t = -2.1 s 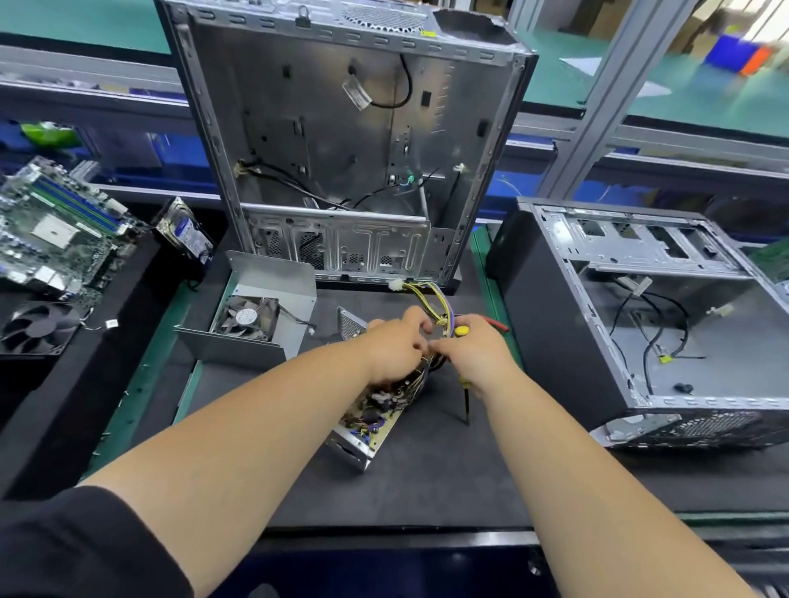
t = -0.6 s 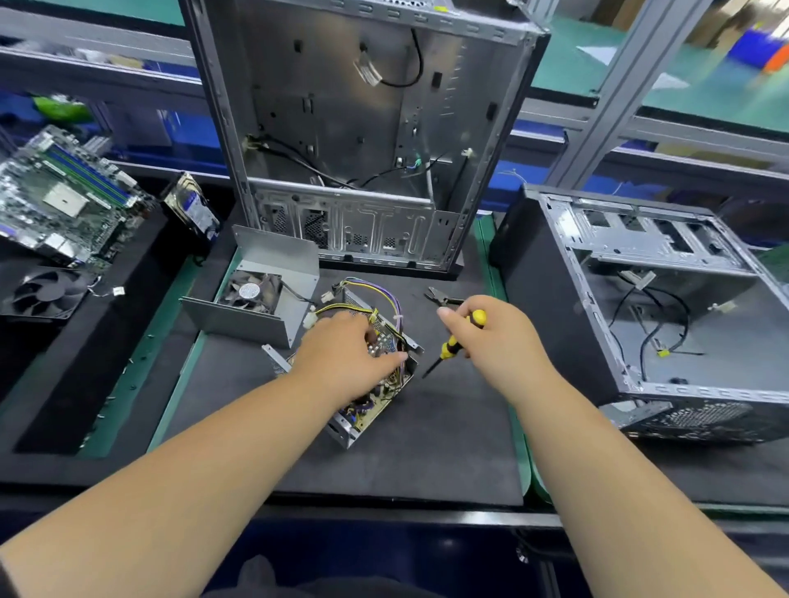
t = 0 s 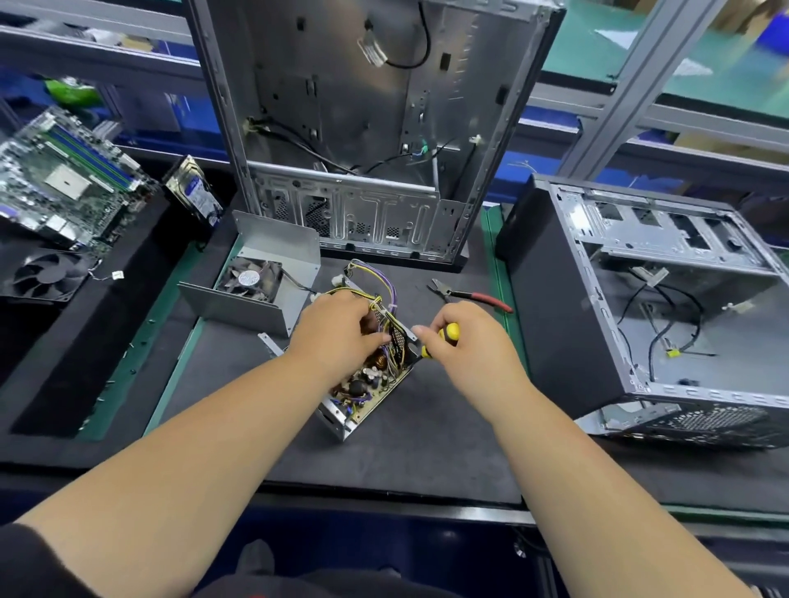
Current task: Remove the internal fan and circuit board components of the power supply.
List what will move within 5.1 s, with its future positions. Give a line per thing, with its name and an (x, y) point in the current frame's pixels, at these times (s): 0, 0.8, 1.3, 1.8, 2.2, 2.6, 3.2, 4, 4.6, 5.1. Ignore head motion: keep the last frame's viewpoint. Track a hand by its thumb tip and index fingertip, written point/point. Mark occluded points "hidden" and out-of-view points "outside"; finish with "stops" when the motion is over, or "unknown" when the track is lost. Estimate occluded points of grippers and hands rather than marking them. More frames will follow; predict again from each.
yellow and black screwdriver: (434, 345) (421, 342) (418, 344) (414, 346) (420, 345) (414, 347) (420, 344) (414, 340) (416, 338) (421, 325)
right hand: (414, 327)/(436, 344) (411, 327)/(434, 327) (412, 342)/(426, 336) (402, 319)/(430, 315) (412, 339)/(425, 332) (402, 321)/(433, 313) (419, 321)/(438, 318) (412, 336)/(410, 327) (421, 329)/(420, 317) (412, 317)/(423, 310)

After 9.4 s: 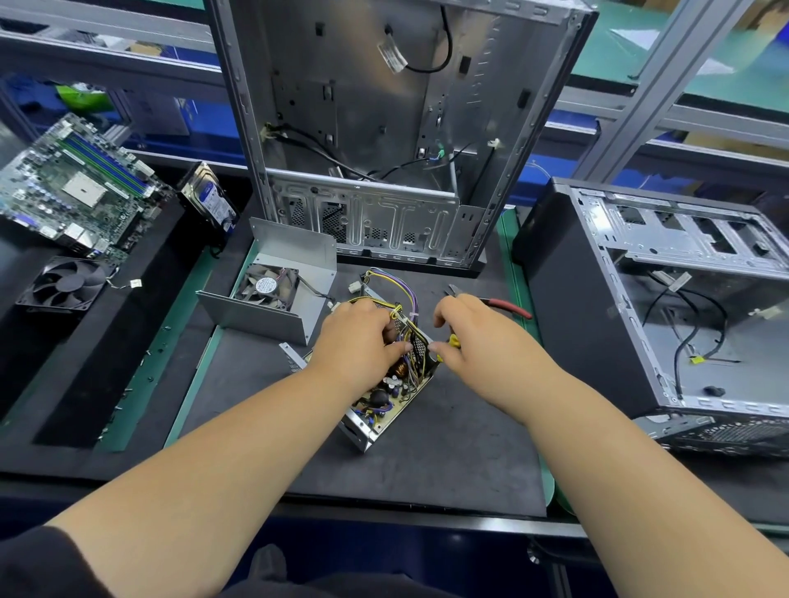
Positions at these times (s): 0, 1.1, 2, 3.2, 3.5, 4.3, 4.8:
yellow and black screwdriver: (450, 344) (449, 355) (468, 275) (316, 251) (347, 322) (440, 310) (389, 305)
power supply circuit board with wires: (383, 380) (381, 381) (380, 366) (380, 366) (369, 363) (364, 364) (366, 324)
left hand: (411, 341)/(388, 342) (408, 341)/(386, 342) (394, 288)/(407, 292) (119, 325)/(125, 325) (181, 294)/(187, 291) (306, 345)/(281, 348) (306, 351)/(292, 355)
right hand: (430, 341)/(436, 322) (461, 355)/(451, 343) (484, 271)/(490, 251) (299, 266)/(293, 263) (357, 350)/(330, 328) (390, 350)/(347, 331) (402, 327)/(367, 290)

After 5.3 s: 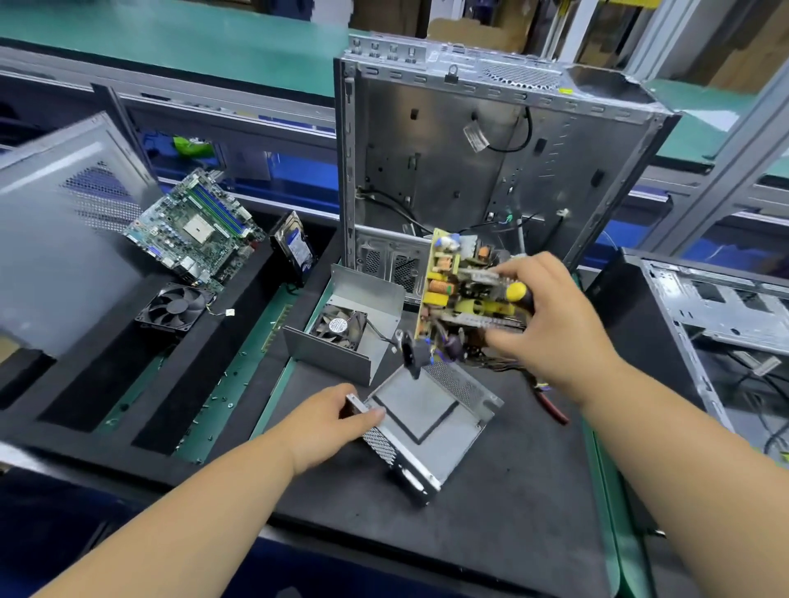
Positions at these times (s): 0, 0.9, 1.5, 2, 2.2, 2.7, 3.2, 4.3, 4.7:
yellow and black screwdriver: (520, 295) (448, 334) (454, 310) (574, 357) (543, 371) (554, 342) (576, 310) (16, 307) outside
power supply circuit board with wires: (469, 300) (440, 367) (427, 355) (435, 358) stops
perforated metal power supply base: (422, 422) (337, 432) (325, 422) (318, 421) (328, 416) stops
red-handled cutting pliers: (546, 399) (546, 399) (546, 399) (539, 374) (532, 370) (541, 343) (520, 303) outside outside
left hand: (382, 409)/(349, 421) (300, 361)/(302, 349) (299, 357)/(284, 331) (300, 349)/(292, 325) (330, 328)/(321, 297) (404, 343)/(409, 313) (520, 320)/(498, 287) outside/(14, 368) outside
right hand: (490, 331)/(491, 280) (440, 363)/(441, 329) (441, 325)/(448, 304) (568, 372)/(570, 374) (527, 386)/(542, 391) (540, 351)/(548, 351) (522, 317)/(528, 312) (74, 332)/(53, 331) outside

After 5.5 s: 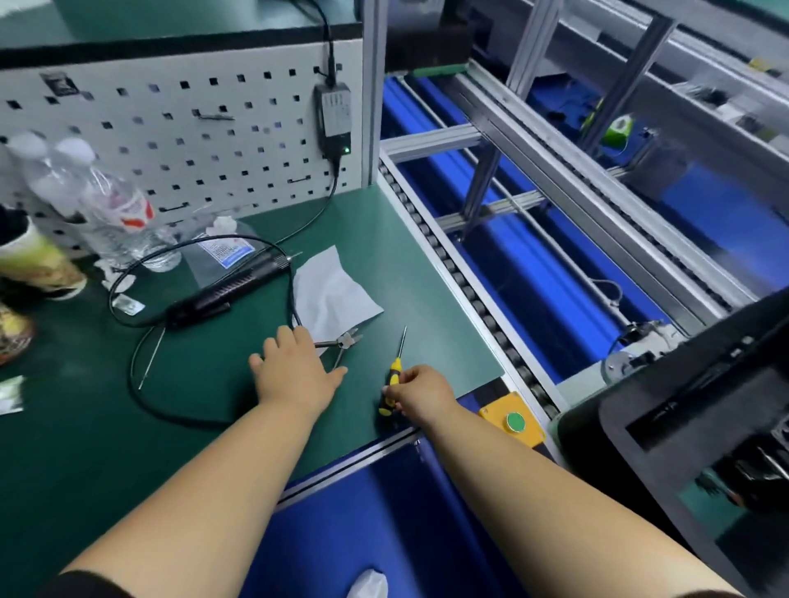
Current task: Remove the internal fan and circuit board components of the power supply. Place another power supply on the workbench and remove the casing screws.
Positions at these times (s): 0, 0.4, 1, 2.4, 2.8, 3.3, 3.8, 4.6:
red-handled cutting pliers: (328, 351) (325, 360) (311, 367) hidden hidden hidden hidden hidden
left hand: (345, 363)/(299, 341) (350, 363)/(327, 331) (500, 436)/(515, 418) outside outside outside outside outside
right hand: (383, 391)/(397, 395) (394, 386)/(401, 376) (691, 426)/(693, 411) outside outside unknown

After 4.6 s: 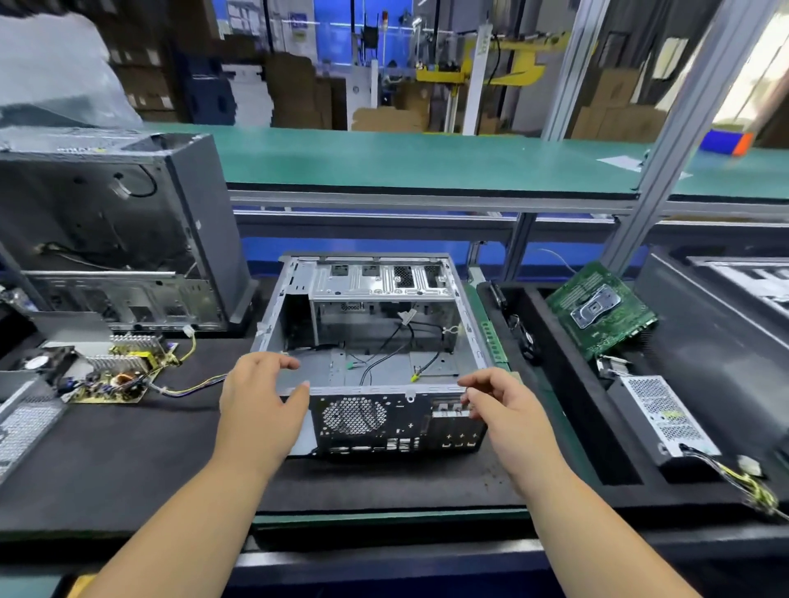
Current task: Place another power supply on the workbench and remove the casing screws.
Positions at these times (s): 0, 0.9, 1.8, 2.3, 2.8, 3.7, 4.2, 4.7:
open black computer case with drive bracket: (374, 351) (253, 345) (262, 349) (276, 346) (289, 346) (297, 343) (313, 335) (315, 340)
left hand: (303, 384)/(299, 368) (192, 375)/(184, 353) (173, 343)/(155, 309) (238, 355)/(170, 327) (246, 376)/(189, 337) (219, 322)/(199, 281) (264, 356)/(214, 334) (245, 360)/(203, 317)
right hand: (471, 395)/(460, 384) (342, 364)/(325, 360) (359, 385)/(382, 338) (393, 323)/(376, 296) (395, 324)/(379, 305) (314, 389)/(362, 361) (389, 305)/(388, 283) (383, 320)/(389, 306)

